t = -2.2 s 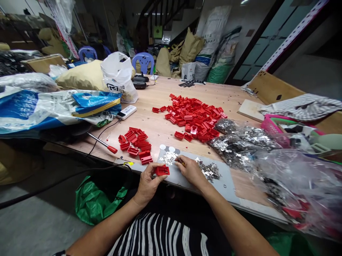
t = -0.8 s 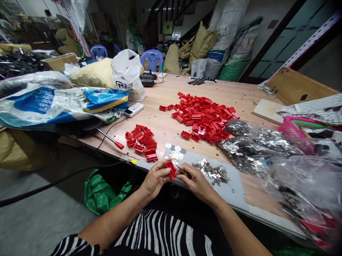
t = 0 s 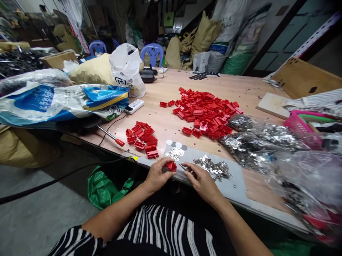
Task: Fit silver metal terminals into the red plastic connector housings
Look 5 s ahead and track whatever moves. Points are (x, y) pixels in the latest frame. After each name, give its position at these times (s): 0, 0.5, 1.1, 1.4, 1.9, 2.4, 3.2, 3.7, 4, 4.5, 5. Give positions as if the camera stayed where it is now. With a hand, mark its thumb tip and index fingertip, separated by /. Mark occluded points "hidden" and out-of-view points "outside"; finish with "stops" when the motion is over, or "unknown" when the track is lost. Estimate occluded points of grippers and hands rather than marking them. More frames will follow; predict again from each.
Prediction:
red plastic connector housing: (172, 166) (173, 168) (173, 168) (172, 168) (173, 168) (174, 166) (174, 168) (138, 131) hidden hidden hidden
red plastic connector housing: (187, 131) (187, 131) (187, 131) (187, 131) (187, 131) (187, 131) (187, 131) (187, 131) (187, 131) (182, 137) (181, 172)
small yellow-handled screwdriver: (185, 169) (181, 174) (180, 172) (189, 170) (182, 170) (183, 168) (184, 166) (182, 161) hidden hidden hidden
left hand: (176, 173)/(175, 161) (176, 173)/(180, 162) (176, 174)/(179, 163) (176, 175)/(178, 165) (170, 162)/(171, 164) (170, 161)/(174, 162) (172, 162)/(172, 164) (143, 131)/(140, 129) (145, 135)/(142, 129) (158, 147)/(156, 140) (181, 172)/(179, 166)
right hand: (185, 171)/(181, 165) (184, 174)/(179, 173) (182, 174)/(177, 172) (189, 173)/(184, 169) (182, 173)/(175, 162) (183, 170)/(176, 163) (184, 163)/(177, 163) (187, 162)/(182, 159) (191, 144)/(188, 142) (184, 145)/(180, 142) (196, 179)/(189, 174)

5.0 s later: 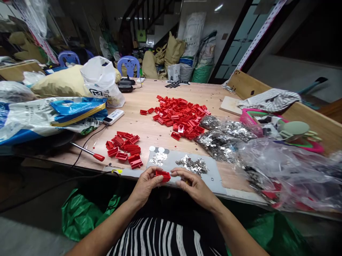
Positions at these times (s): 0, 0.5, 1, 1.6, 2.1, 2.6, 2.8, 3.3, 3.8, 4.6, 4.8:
red plastic connector housing: (163, 176) (156, 173) (151, 170) (155, 175) (156, 178) (157, 180) (157, 179) (158, 177) (169, 169) (164, 162) (164, 165)
small yellow-handled screwdriver: hidden (167, 163) (164, 161) (169, 166) (167, 168) (167, 170) (169, 168) (170, 177) (181, 175) (184, 167) (188, 170)
left hand: (163, 176)/(162, 170) (153, 171)/(154, 165) (151, 169)/(151, 158) (151, 165)/(156, 167) (154, 166)/(160, 172) (155, 166)/(162, 174) (154, 166)/(160, 175) (153, 167)/(164, 177) (167, 171)/(174, 165) (166, 165)/(165, 157) (167, 169)/(166, 161)
right hand: (177, 179)/(171, 176) (167, 165)/(165, 164) (163, 162)/(163, 163) (162, 167)/(161, 165) (161, 169)/(160, 169) (161, 171)/(159, 172) (164, 170)/(161, 168) (166, 178)/(163, 179) (176, 173)/(174, 170) (185, 168)/(182, 167) (182, 168)/(182, 168)

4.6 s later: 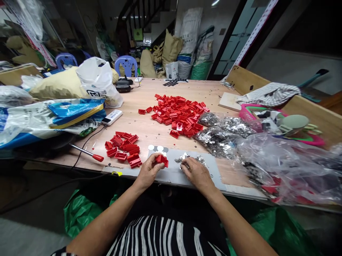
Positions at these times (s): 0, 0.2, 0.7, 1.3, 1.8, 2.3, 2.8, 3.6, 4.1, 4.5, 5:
red plastic connector housing: (162, 161) (163, 163) (159, 168) (158, 171) (158, 167) (160, 166) (161, 170) (164, 177) (164, 180) (163, 186) (154, 174)
small yellow-handled screwdriver: (183, 164) (187, 167) (182, 161) (168, 153) (174, 156) (171, 166) (172, 167) (173, 171) (174, 174) (172, 179) (173, 156)
left hand: (164, 163)/(163, 156) (166, 167)/(164, 159) (162, 171)/(162, 162) (159, 174)/(160, 165) (160, 170)/(159, 161) (162, 170)/(162, 160) (162, 174)/(163, 163) (164, 180)/(168, 169) (165, 184)/(168, 174) (162, 190)/(164, 179) (155, 176)/(155, 169)
right hand: (184, 165)/(181, 165) (181, 166)/(181, 166) (180, 160)/(177, 160) (170, 154)/(168, 152) (171, 157)/(169, 156) (168, 166)/(166, 165) (168, 168)/(165, 169) (166, 173)/(171, 173) (169, 179)/(171, 176) (169, 184)/(167, 180) (171, 157)/(170, 156)

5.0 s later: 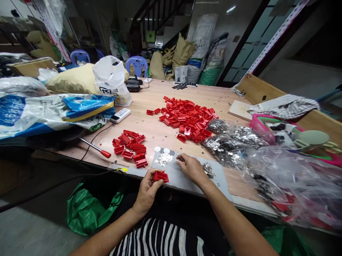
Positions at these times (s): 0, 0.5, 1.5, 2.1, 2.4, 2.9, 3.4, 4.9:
red plastic connector housing: (161, 176) (159, 176) (163, 169) (164, 170) (165, 173) (166, 176) (165, 176) (162, 176)
small yellow-handled screwdriver: (180, 160) (172, 155) (178, 165) (175, 173) (178, 173) (180, 178) (177, 174) (177, 182)
left hand: (162, 179)/(161, 171) (160, 177)/(159, 171) (163, 168)/(162, 158) (166, 169)/(165, 159) (167, 173)/(165, 163) (169, 181)/(166, 168) (170, 183)/(169, 172) (168, 180)/(167, 171)
right hand: (178, 162)/(177, 160) (173, 158)/(172, 156) (174, 166)/(172, 166) (173, 176)/(169, 174) (176, 176)/(173, 173) (174, 179)/(174, 179) (176, 178)/(172, 175) (177, 185)/(172, 179)

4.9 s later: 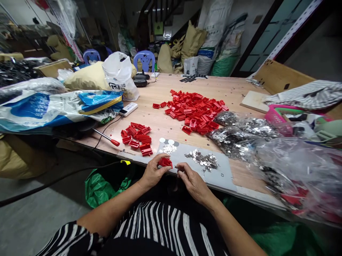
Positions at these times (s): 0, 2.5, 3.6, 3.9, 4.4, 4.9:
red plastic connector housing: (186, 130) (182, 137) (162, 184) (164, 186) (167, 182) (170, 180)
small yellow-handled screwdriver: (180, 169) hidden (192, 155) (191, 157) (200, 161) (192, 157)
right hand: (180, 171)/(175, 166) (186, 144)/(185, 139) (192, 157)/(191, 154) (193, 159)/(192, 157) (199, 163)/(196, 160) (194, 159)/(192, 157)

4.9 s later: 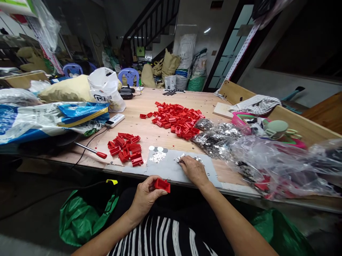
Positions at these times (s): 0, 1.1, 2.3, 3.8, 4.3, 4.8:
red plastic connector housing: (162, 186) (159, 180) (161, 185) (146, 171) (149, 170) (153, 172)
small yellow-handled screwdriver: (181, 161) (179, 175) (172, 180) (165, 156) (169, 158) (167, 169)
left hand: (166, 191)/(162, 182) (164, 185)/(160, 176) (167, 190)/(165, 180) (149, 173)/(145, 167) (152, 172)/(149, 166) (158, 175)/(154, 167)
right hand: (182, 163)/(180, 162) (175, 174)/(175, 175) (165, 182)/(170, 182) (164, 158)/(164, 158) (165, 160)/(164, 160) (161, 170)/(162, 173)

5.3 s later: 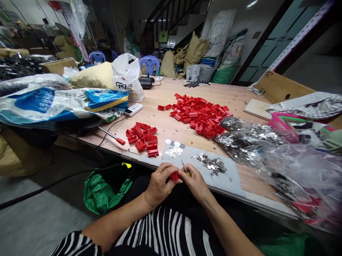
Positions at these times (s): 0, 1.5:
red plastic connector housing: (174, 176) (170, 165)
small yellow-handled screwdriver: (186, 170) (177, 171)
left hand: (180, 179)/(180, 169) (174, 172)/(175, 159)

